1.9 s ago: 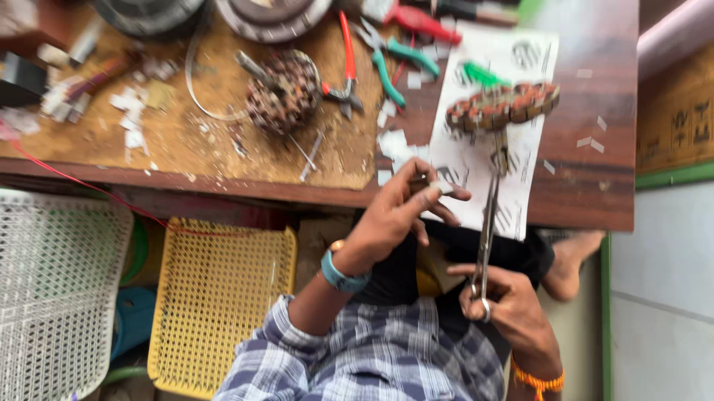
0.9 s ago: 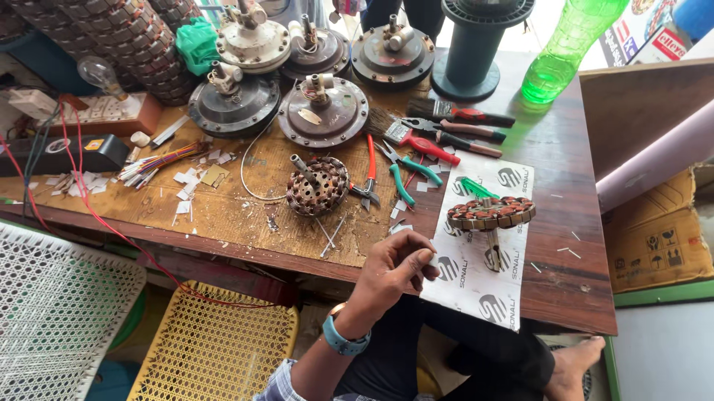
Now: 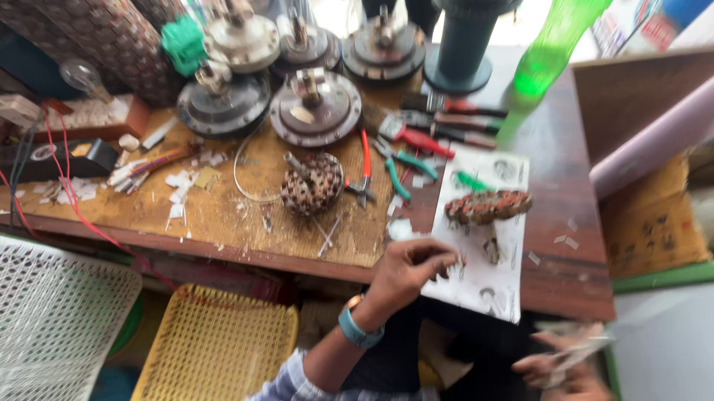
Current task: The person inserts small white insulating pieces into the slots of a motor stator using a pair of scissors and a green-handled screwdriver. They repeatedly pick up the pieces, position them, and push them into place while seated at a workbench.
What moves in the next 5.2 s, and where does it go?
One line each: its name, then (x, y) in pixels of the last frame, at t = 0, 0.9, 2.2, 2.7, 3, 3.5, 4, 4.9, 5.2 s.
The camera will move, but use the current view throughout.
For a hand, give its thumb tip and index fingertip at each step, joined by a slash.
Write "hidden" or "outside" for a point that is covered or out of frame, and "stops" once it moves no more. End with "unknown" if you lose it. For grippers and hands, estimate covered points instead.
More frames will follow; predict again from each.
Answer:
steel scissors: (580, 351) (482, 317) (537, 309) (580, 232) (564, 244) stops
small white insulating piece: (459, 261) (485, 262) hidden (445, 256) (462, 281) (463, 284) (473, 292) (466, 276) (493, 271)
left hand: (455, 259)/(459, 256) (477, 269)/(478, 263) (473, 238)/(476, 235) (441, 258)/(443, 253) (456, 279)/(460, 276) (455, 284)/(454, 277) (464, 291)/(467, 291) (459, 277)/(457, 272) (490, 282)/(490, 264)
right hand: (542, 392)/(528, 336) (459, 383)/(452, 327) (503, 350)/(508, 323) (600, 273)/(611, 267) (558, 267)/(564, 242) (470, 289)/(473, 273) (478, 296)/(481, 290) (472, 273)/(472, 267) (501, 269)/(491, 264)

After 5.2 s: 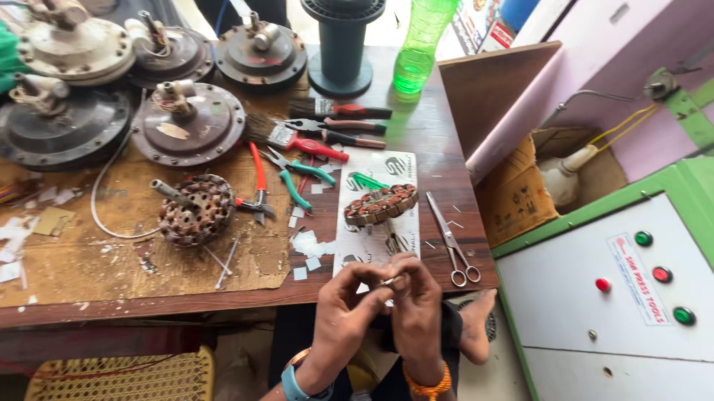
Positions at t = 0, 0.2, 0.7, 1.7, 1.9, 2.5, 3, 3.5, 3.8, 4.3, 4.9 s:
small white insulating piece: (389, 283) (390, 282) (391, 298) (363, 312) (369, 319) (365, 316) (376, 307) (369, 305) (378, 314) (373, 320) (368, 340)
left hand: (387, 295)/(385, 278) (386, 287)/(381, 278) (377, 302)/(380, 290) (358, 321)/(357, 313) (365, 325)/(364, 318) (360, 322)/(357, 318) (366, 316)/(362, 313) (362, 315)/(356, 312) (368, 329)/(361, 318) (335, 327)/(324, 288) (359, 363)/(356, 348)
right hand: (395, 280)/(387, 277) (404, 297)/(400, 279) (397, 295)/(403, 288) (370, 311)/(373, 298) (371, 320)/(377, 309) (370, 320)/(377, 310) (381, 305)/(380, 296) (374, 302)/(371, 295) (381, 312)/(383, 307) (379, 322)/(382, 317) (378, 351)/(380, 345)

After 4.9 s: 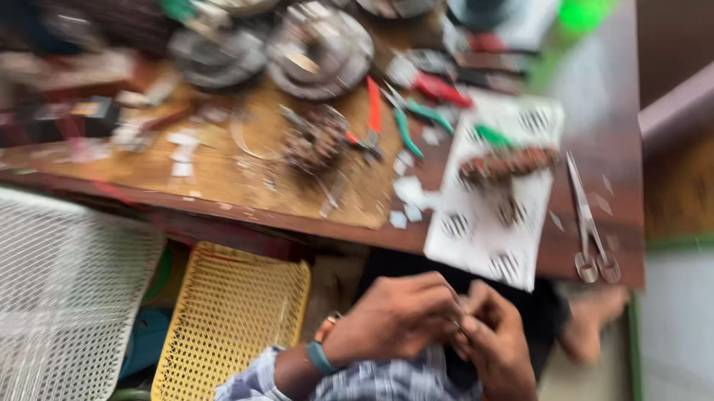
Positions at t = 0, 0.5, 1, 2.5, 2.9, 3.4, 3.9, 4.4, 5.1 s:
copper-wound stator disc with shaft: (508, 165) (508, 165) (531, 174) (508, 185) (499, 188) (491, 186) (513, 209) stops
small white insulating piece: (461, 309) (521, 331) (601, 339) (508, 206) (497, 217) (485, 215) (529, 205) (527, 207) (564, 210)
white SONALI printed sheet: (496, 189) (496, 189) (496, 189) (486, 212) (488, 218) stops
green-handled screwdriver: (493, 137) (493, 137) (493, 137) (471, 153) (476, 166) stops
left hand: (449, 328)/(450, 313) (491, 317)/(518, 271) (510, 187)/(530, 132) (505, 198)/(530, 166) (505, 203)/(529, 173) (495, 199)/(519, 172) (514, 215)/(534, 183) (516, 219)/(536, 188) (516, 216)/(539, 186)
right hand: (468, 321)/(470, 315) (530, 335)/(526, 328) (609, 348)/(612, 334) (511, 207)/(520, 202) (501, 216)/(515, 218) (491, 222)/(501, 218) (534, 200)/(543, 195) (539, 209)/(542, 203) (571, 204)/(579, 200)

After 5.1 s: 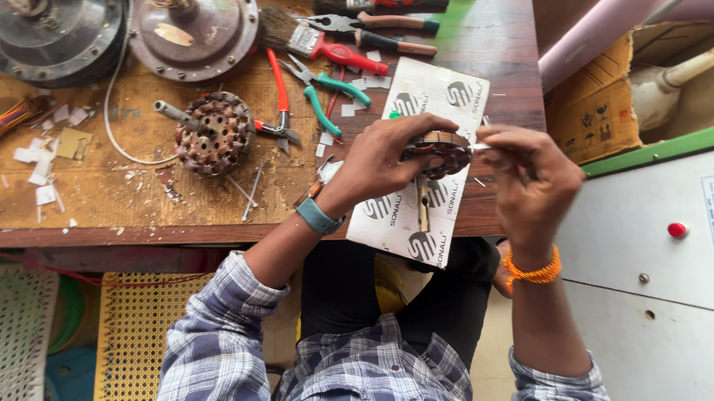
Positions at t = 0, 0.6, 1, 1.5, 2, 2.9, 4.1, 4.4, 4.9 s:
copper-wound stator disc with shaft: (431, 151) (429, 152) (425, 155) (426, 156) (422, 157) (426, 159) (430, 164) (434, 167) (436, 153)
small white insulating piece: (480, 147) (449, 143) (447, 149) (443, 151) (443, 157) (440, 168) (449, 172) (454, 176) (465, 171)
left hand: (439, 160)/(456, 127) (443, 155)/(455, 121) (435, 161)/(454, 128) (442, 164)/(457, 126) (435, 161)/(446, 133) (436, 178)/(445, 145) (442, 176)/(447, 149) (440, 180)/(452, 150) (455, 171)/(457, 134)
right hand: (485, 140)/(492, 135) (460, 146)/(464, 136) (456, 154)/(460, 142) (455, 160)/(456, 146) (455, 163)/(455, 153) (452, 172)/(452, 164) (457, 170)/(462, 168) (463, 172)/(466, 174) (471, 174)/(480, 173)

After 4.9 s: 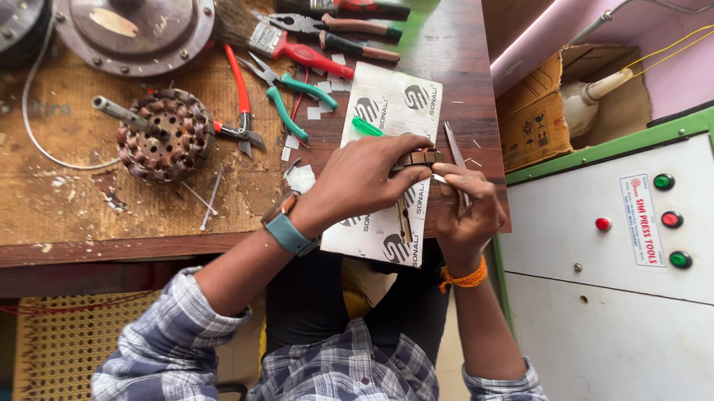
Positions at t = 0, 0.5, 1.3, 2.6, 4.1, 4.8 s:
copper-wound stator disc with shaft: (411, 160) (403, 163) (407, 168) (412, 169) (405, 172) (400, 175)
small white insulating piece: (438, 178) (426, 167) (459, 171) (433, 176) (417, 178) (415, 184)
left hand: (430, 178)/(430, 141) (416, 176)/(419, 136) (416, 180)/(419, 151) (424, 184)/(431, 152) (415, 185)/(426, 155) (411, 188)/(413, 156)
right hand: (444, 181)/(453, 181) (432, 166)/(439, 173) (468, 177)/(477, 175) (438, 173)/(448, 175) (428, 181)/(430, 178) (423, 182)/(427, 177)

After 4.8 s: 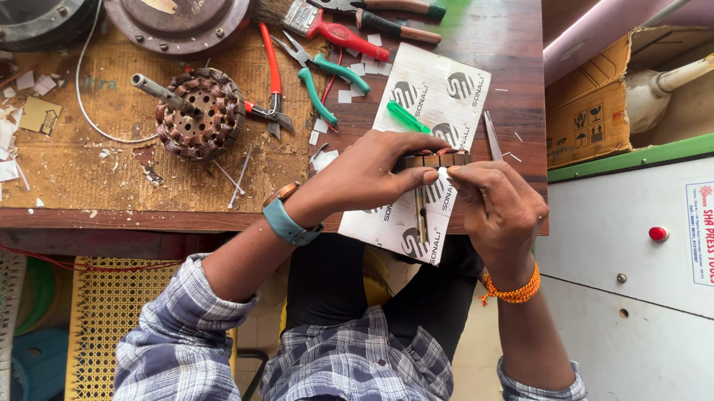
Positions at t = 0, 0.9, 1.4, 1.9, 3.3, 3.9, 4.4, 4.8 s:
copper-wound stator disc with shaft: (427, 163) (425, 160) (422, 164) (420, 170) (418, 174) (418, 167) (428, 157) (438, 162)
left hand: (438, 178)/(444, 143) (435, 176)/(444, 142) (436, 175)/(440, 146) (422, 191)/(436, 159) (421, 203)/(421, 160) (415, 196)/(415, 154) (418, 171)/(426, 136) (426, 188)/(439, 150)
right hand: (452, 172)/(457, 167) (450, 175)/(449, 169) (452, 174)/(442, 162) (430, 192)/(452, 170) (417, 202)/(436, 170) (418, 191)/(436, 164) (428, 176)/(447, 146) (442, 189)/(458, 155)

